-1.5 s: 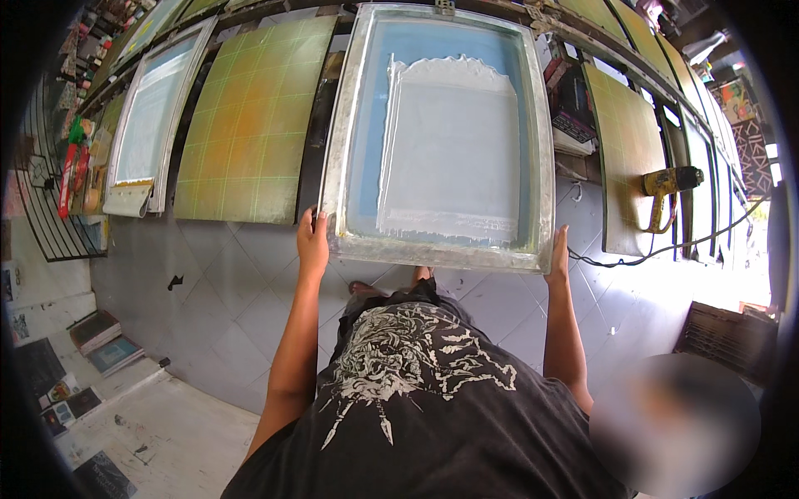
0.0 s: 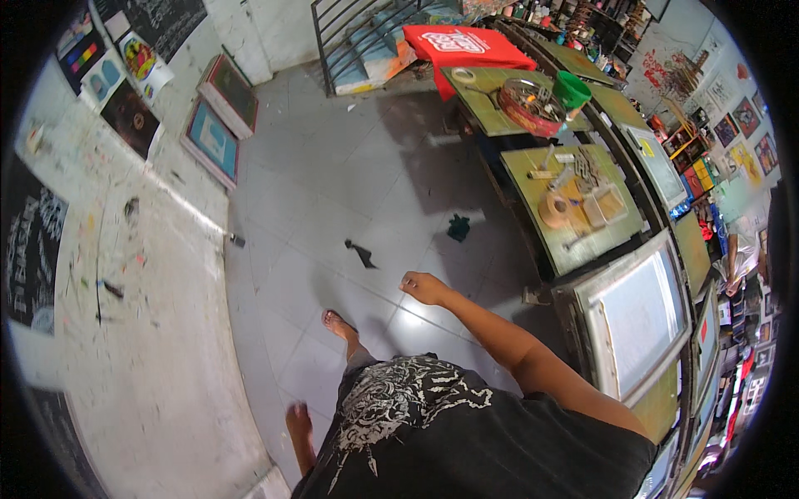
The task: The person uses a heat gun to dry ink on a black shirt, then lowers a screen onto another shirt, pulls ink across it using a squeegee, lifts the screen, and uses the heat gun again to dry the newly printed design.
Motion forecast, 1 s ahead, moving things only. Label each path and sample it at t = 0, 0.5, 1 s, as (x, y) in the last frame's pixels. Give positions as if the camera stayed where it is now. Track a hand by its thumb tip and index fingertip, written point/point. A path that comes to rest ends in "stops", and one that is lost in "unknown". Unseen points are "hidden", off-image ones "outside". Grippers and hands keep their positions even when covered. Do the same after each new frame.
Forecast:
left hand: (305, 399)/(302, 399) (279, 113)/(275, 119) (284, 144)/(282, 147)
right hand: (400, 288)/(406, 284) (426, 256)/(436, 263) (391, 88)/(397, 93)

